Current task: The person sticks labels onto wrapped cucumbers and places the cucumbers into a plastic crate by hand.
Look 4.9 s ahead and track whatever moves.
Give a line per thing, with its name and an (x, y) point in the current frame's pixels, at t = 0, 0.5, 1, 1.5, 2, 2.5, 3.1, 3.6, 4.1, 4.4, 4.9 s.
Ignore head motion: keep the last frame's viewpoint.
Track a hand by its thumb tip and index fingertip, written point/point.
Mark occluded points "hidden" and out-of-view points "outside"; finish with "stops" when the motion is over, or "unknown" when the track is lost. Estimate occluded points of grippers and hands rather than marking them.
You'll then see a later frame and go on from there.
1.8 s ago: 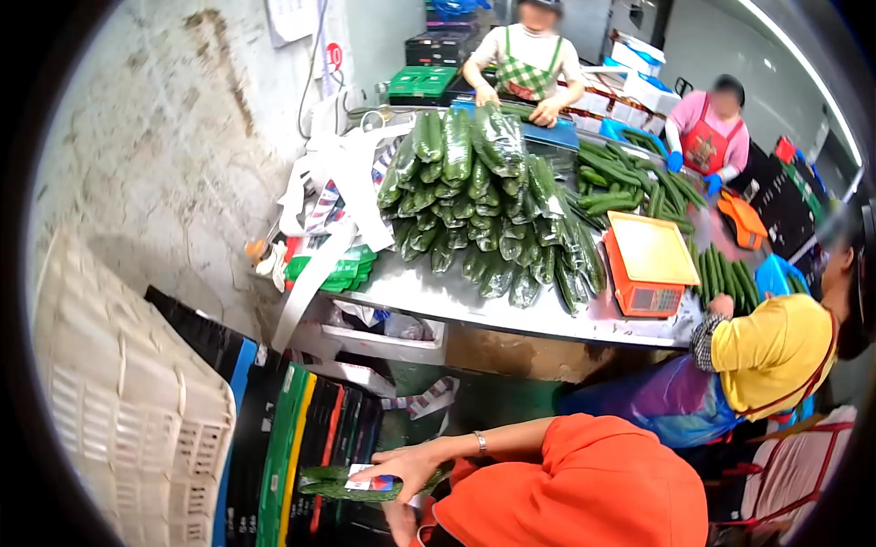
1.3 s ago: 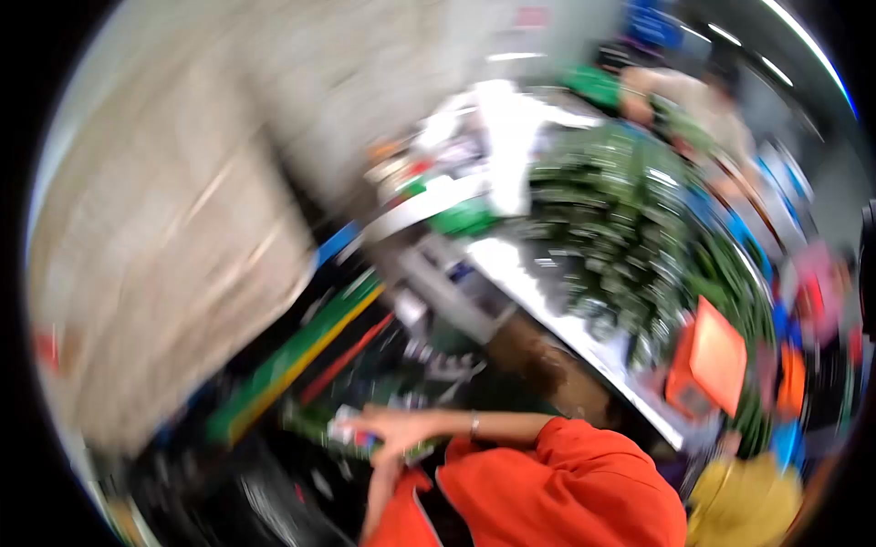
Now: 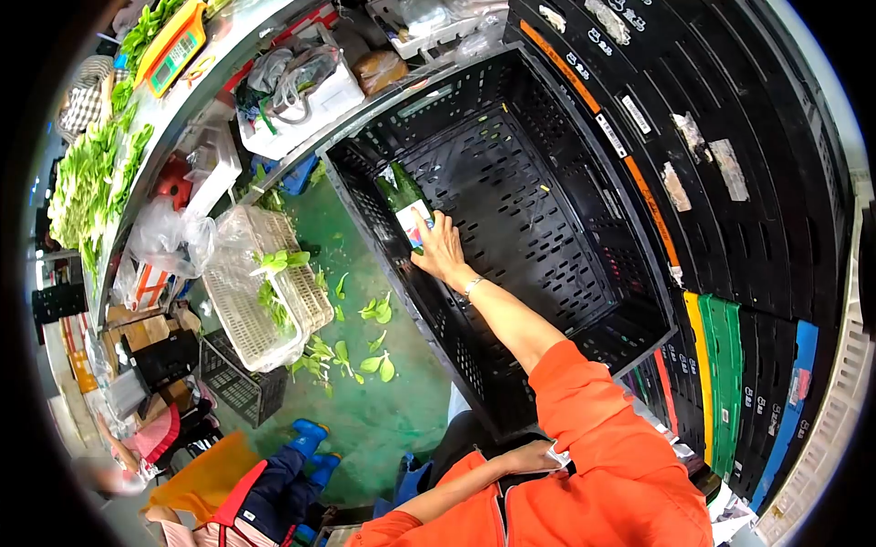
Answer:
white label backing strip: (558, 455) (555, 450) (589, 446) (672, 522) outside outside outside outside outside outside outside
left hand: (559, 462)/(560, 452) (559, 456)/(559, 453) (600, 450)/(603, 450) (664, 530)/(669, 526) outside outside outside outside outside outside outside
right hand: (418, 252)/(417, 208) (416, 248)/(417, 207) (603, 399)/(607, 387) (667, 539)/(684, 534) outside outside outside outside outside outside outside

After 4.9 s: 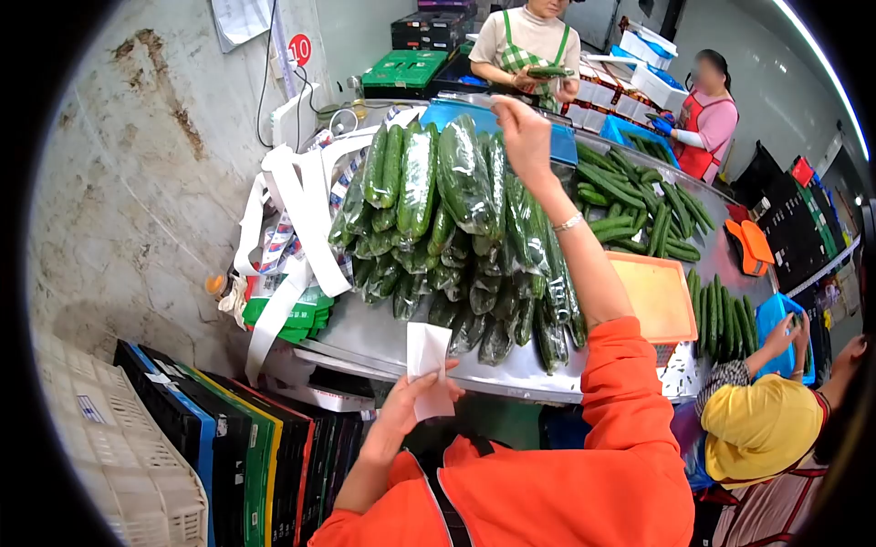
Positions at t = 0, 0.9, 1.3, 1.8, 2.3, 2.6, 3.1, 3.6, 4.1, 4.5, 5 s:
wrapped cucumber pack: (465, 175) (465, 175) (464, 173) (409, 268) (329, 424) outside outside outside stops
white label backing strip: (428, 366) (389, 410) (384, 412) (378, 459) (360, 535) outside outside outside outside outside outside
blue, red and white label: (475, 100) (436, 116) (450, 144) (387, 258) (305, 451) outside outside stops
left hand: (434, 376)/(453, 363) (394, 409)/(403, 397) (388, 410)/(397, 398) (375, 454)/(386, 441) (358, 533)/(363, 520) outside outside outside outside outside outside
right hand: (499, 108)/(497, 101) (453, 131)/(448, 121) (459, 154)/(465, 150) (418, 203)/(418, 192) (322, 457)/(300, 433) outside outside outside outside outside outside

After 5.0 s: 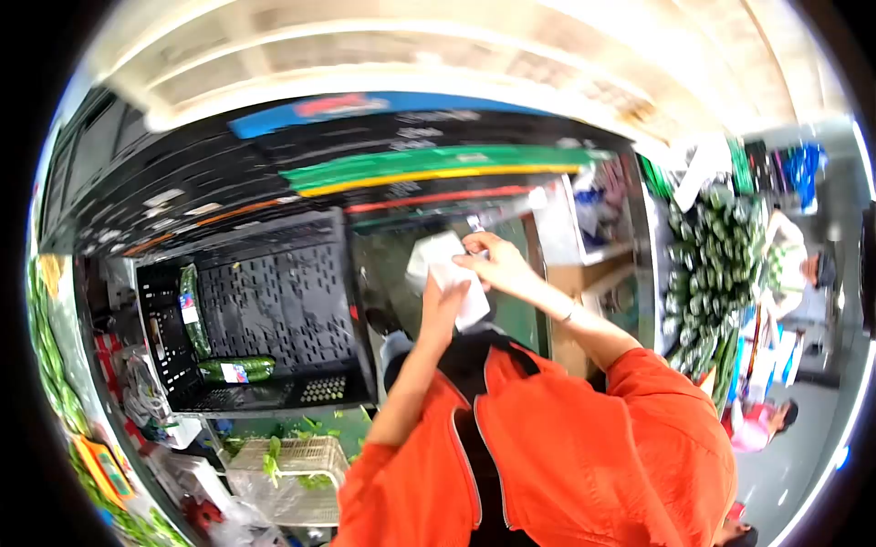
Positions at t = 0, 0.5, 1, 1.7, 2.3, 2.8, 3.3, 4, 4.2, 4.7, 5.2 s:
wrapped cucumber pack: hidden (762, 279) (762, 279) (762, 279) (762, 279) (764, 277) (765, 271) (758, 277) (753, 280) (727, 260) (561, 247)
white label backing strip: (449, 273) (655, 275) (674, 287) (682, 314) (744, 284) (746, 285) (754, 276) (741, 278) (737, 281) (695, 286) (534, 367)
blue, red and white label: hidden hidden hidden (690, 300) (783, 311) (776, 299) (791, 298) (769, 281) (762, 281) (731, 255) (584, 306)
left hand: (468, 285)/(454, 259) (660, 271)/(651, 261) (675, 279)/(675, 278) (687, 310)/(681, 316) (753, 287)/(750, 277) (757, 292)/(751, 289) (763, 278)/(760, 274) (749, 279)/(742, 268) (745, 284)/(739, 271) (705, 294)/(701, 270) (543, 352)/(547, 331)
right hand: (453, 264)/(455, 252) (654, 291)/(652, 282) (683, 287)/(695, 276) (699, 311)/(695, 306) (777, 321)/(781, 319) (778, 311)/(782, 309) (796, 316)/(793, 304) (775, 283)/(778, 271) (767, 282)/(773, 269) (743, 263)/(745, 246) (576, 332)/(570, 294)

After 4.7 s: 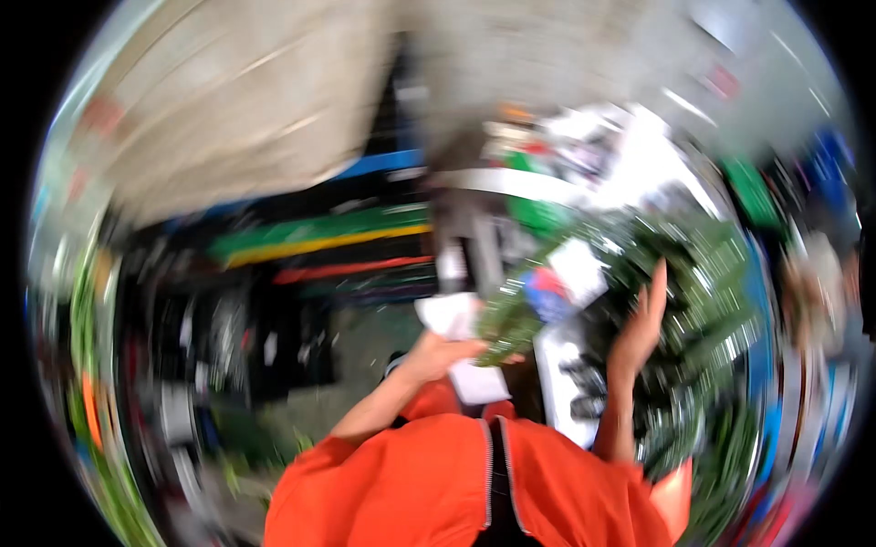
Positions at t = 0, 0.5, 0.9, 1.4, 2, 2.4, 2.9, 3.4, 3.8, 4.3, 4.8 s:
wrapped cucumber pack: (554, 290) (256, 279) (199, 340) (199, 334) (196, 332) (196, 332) hidden hidden hidden hidden hidden
white label backing strip: (456, 331) (279, 382) (266, 382) (273, 379) (258, 325) (360, 310) (487, 341) (538, 325) (573, 312) (579, 334) (576, 377)
blue, red and white label: (564, 280) (258, 319) (197, 337) (197, 334) (194, 332) (194, 332) hidden hidden hidden hidden hidden
blue, red and white label: hidden hidden hidden hidden hidden hidden hidden (549, 307) (578, 302) (598, 319) (698, 350)
left hand: (482, 344)/(485, 310) (274, 366)/(290, 355) (263, 376)/(281, 381) (267, 376)/(283, 376) (259, 322)/(268, 303) (368, 306)/(383, 307) (490, 324)/(494, 325) (532, 318)/(555, 324) (575, 315)/(576, 316) (579, 335)/(607, 320) (580, 378)/(588, 386)
right hand: (619, 292)/(631, 263) (250, 336)/(249, 308) (196, 341)/(200, 340) (192, 337)/(202, 333) (240, 288)/(235, 272) (372, 312)/(374, 285) (509, 322)/(512, 311) (576, 316)/(579, 306) (591, 318)/(600, 307) (612, 350)/(614, 340) (713, 376)/(710, 366)

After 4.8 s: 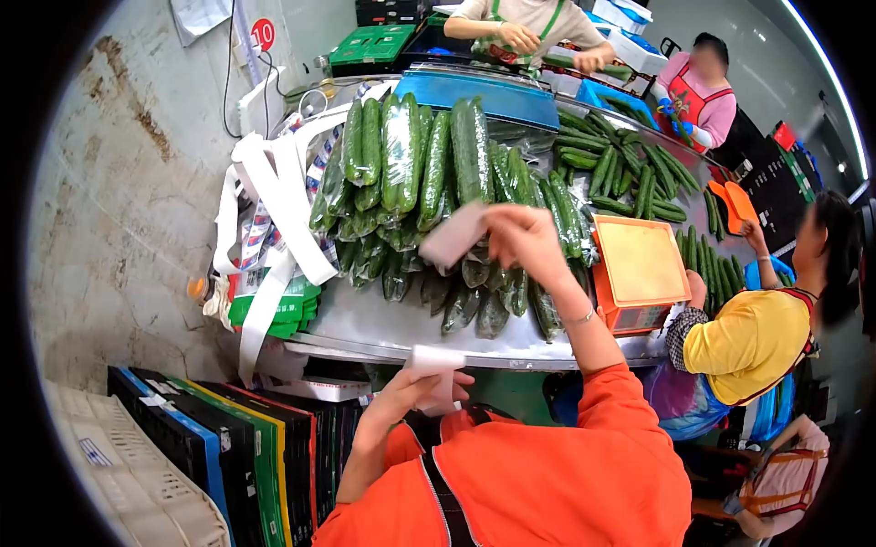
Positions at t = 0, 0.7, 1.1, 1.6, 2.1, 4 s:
wrapped cucumber pack: (471, 153) (473, 155) (477, 158) (471, 154) (471, 158) (484, 200)
white label backing strip: (435, 372) (459, 247) (463, 235) (460, 223) (435, 224) (440, 300)
blue, red and white label: (454, 234) (515, 134) (496, 125) (487, 140) (495, 133) hidden
left hand: (436, 373)/(452, 355) (470, 208)/(469, 217) (470, 198)/(460, 198) (468, 193)/(456, 185) (445, 195)/(437, 182) (471, 300)/(457, 272)
right hand: (491, 222)/(479, 221) (540, 152)/(532, 147) (520, 140)/(510, 129) (506, 130)/(494, 128) (501, 123)/(483, 106) (464, 208)/(449, 186)

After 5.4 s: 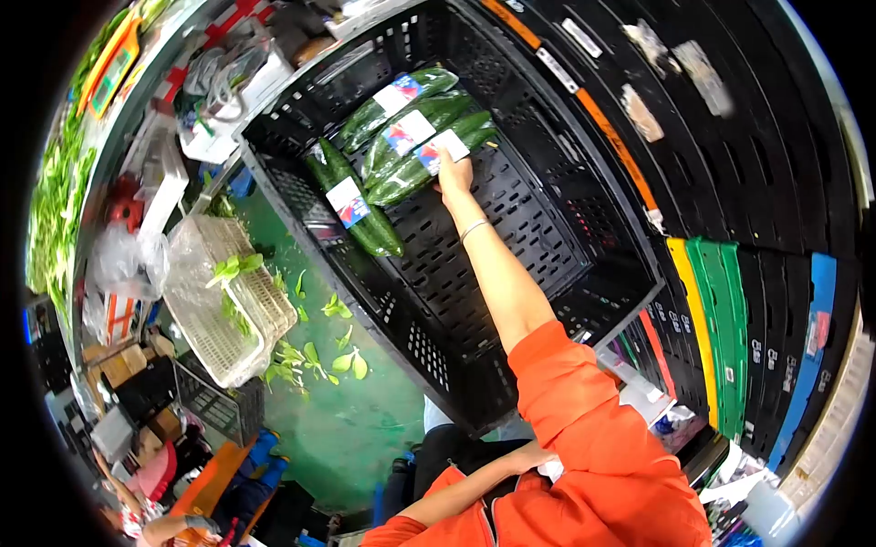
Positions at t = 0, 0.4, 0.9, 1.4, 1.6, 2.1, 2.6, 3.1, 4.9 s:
white label backing strip: (550, 466) (599, 445) (685, 509) outside outside outside (705, 539) (698, 546) outside
left hand: (559, 458)/(561, 461) (618, 439)/(613, 450) (673, 510)/(687, 500) outside outside outside outside/(706, 541) outside outside/(691, 543)
right hand: (438, 146)/(450, 153) (575, 299)/(560, 271) (684, 518)/(705, 512) outside outside outside outside outside outside

